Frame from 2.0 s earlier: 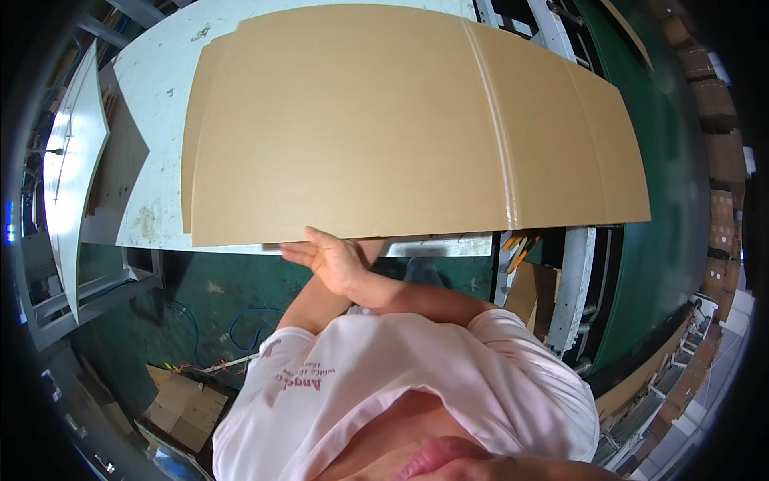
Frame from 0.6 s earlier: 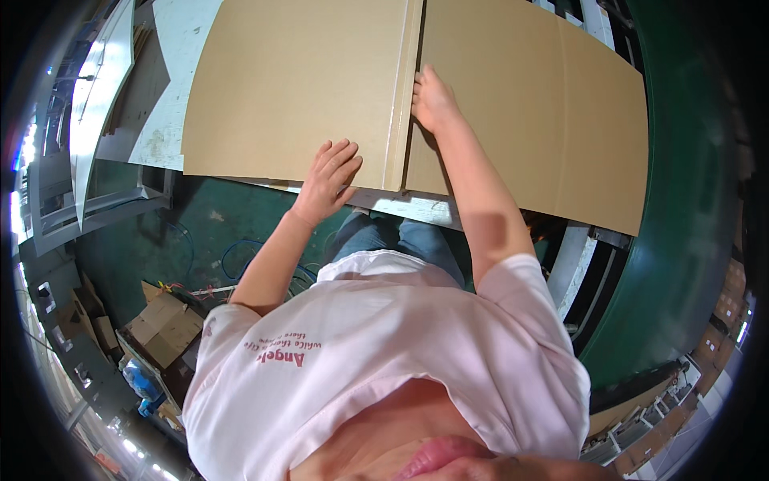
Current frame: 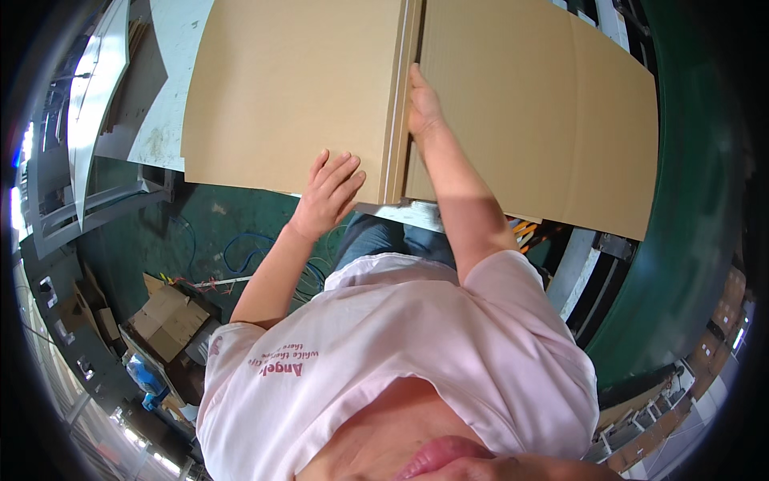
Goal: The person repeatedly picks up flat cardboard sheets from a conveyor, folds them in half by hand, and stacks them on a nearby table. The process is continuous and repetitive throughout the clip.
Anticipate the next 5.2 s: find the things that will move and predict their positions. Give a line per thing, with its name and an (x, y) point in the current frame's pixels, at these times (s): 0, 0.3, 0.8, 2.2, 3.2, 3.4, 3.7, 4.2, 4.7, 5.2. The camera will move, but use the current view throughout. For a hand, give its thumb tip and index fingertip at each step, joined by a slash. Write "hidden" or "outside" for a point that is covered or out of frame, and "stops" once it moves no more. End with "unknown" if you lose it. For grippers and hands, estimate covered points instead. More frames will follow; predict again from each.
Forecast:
brown cardboard sheet: (415, 102) (412, 97) (435, 102) (399, 85) (379, 53) (386, 46) (395, 16) (386, 55) (372, 110) (361, 84)
left hand: (356, 198)/(363, 175) (352, 190)/(362, 168) (345, 183)/(351, 156) (318, 79)/(295, 68) (320, 87)/(299, 70) (316, 87)/(297, 69) (312, 91)/(293, 71) (316, 85)/(297, 69) (331, 72)/(302, 57) (330, 73)/(310, 58)
right hand: (415, 66)/(392, 65) (585, 181)/(600, 186) (633, 247)/(640, 246) (378, 209)/(367, 193) (398, 37)/(402, 33) outside outside (396, 21)/(398, 16) (375, 190)/(369, 175) (377, 191)/(374, 180)

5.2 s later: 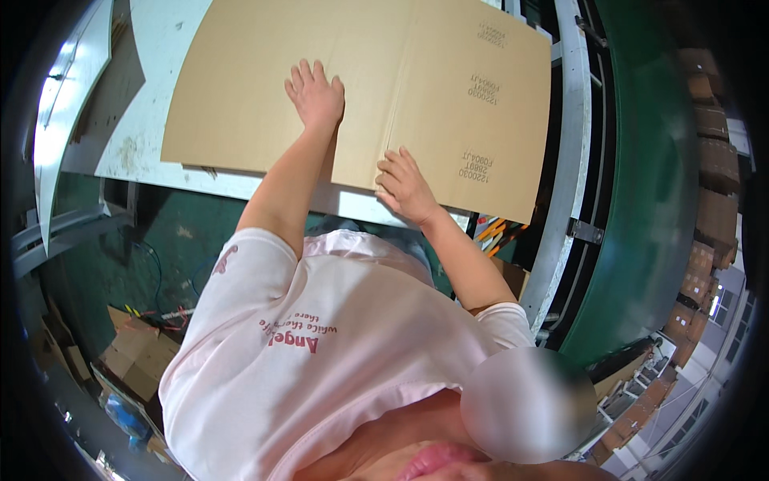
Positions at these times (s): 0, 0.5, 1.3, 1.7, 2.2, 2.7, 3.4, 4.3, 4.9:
brown cardboard sheet: (379, 90) (382, 76) (414, 72) (407, 67) (413, 60) stops
brown cardboard sheet: hidden hidden (570, 419) (570, 419) (570, 419) (586, 409) (604, 340) (621, 363) (659, 368)
left hand: (335, 79)/(315, 63) (407, 51)/(403, 29) (405, 3)/outside (384, 101)/(383, 96) (377, 93)/(370, 83) (389, 103)/(375, 87) (388, 113)/(368, 90) (391, 104)/(378, 90) (389, 106)/(377, 93)
right hand: (382, 194)/(382, 183) (378, 195)/(380, 188) (352, 179)/(359, 180) (343, 159)/(354, 153) (538, 389)/(541, 400) (562, 379)/(562, 377) (586, 226)/(588, 222) (569, 362)/(574, 362) (628, 308)/(627, 314)

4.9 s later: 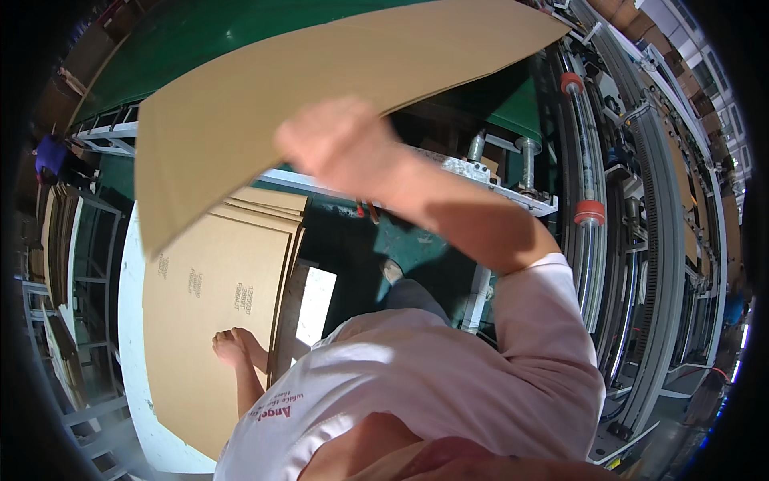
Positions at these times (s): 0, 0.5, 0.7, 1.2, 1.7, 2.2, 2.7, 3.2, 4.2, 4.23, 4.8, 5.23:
brown cardboard sheet: (318, 84) (321, 36) (403, 33) (394, 46) (156, 336) (219, 331) (205, 319) (202, 303) (200, 401) (202, 401) (198, 388) (197, 369)
left hand: (234, 329)/(226, 335) (236, 332)/(226, 335) (237, 334)/(228, 336) (240, 335)/(232, 339) (252, 323)/(231, 326) (328, 385)/(308, 372) (286, 351)/(256, 338) (286, 356)/(255, 339) (272, 377)/(242, 371) (273, 377)/(242, 371) (267, 379)/(243, 376) (265, 386)/(247, 382)
right hand: (299, 155)/(306, 154) (337, 27)/(356, 25) (478, 59)/(496, 58) (434, 106)/(430, 107) (238, 308)/(237, 307) (273, 445)/(288, 451) (303, 388)/(311, 394) (347, 98)/(348, 97) (242, 346)/(225, 357) (245, 350)/(228, 359) (265, 390)/(247, 394) (188, 323)/(197, 327)

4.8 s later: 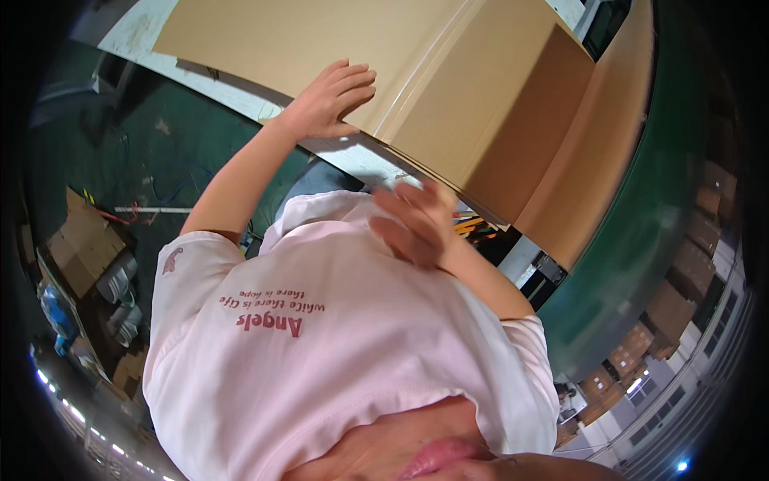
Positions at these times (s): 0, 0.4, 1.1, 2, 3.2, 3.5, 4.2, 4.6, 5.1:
brown cardboard sheet: (433, 72) (434, 78) (430, 66) (415, 61) (401, 40) (400, 37) (399, 63) (391, 45) (440, 30)
left hand: (357, 124)/(373, 88) (356, 130)/(371, 104) (349, 121)/(368, 97) (353, 116)/(371, 85) (350, 32)/(343, 5) (342, 41)/(335, 13) (361, 22)/outside (359, 25)/(356, 3) (389, 61)/(407, 58)
right hand: (392, 201)/(398, 177) (463, 23)/(446, 24) (569, 249)/(558, 253) (431, 141)/(428, 116) (443, 10)/(450, 8) outside (373, 134)/(376, 99) (371, 130)/(374, 112) (366, 131)/(372, 118)

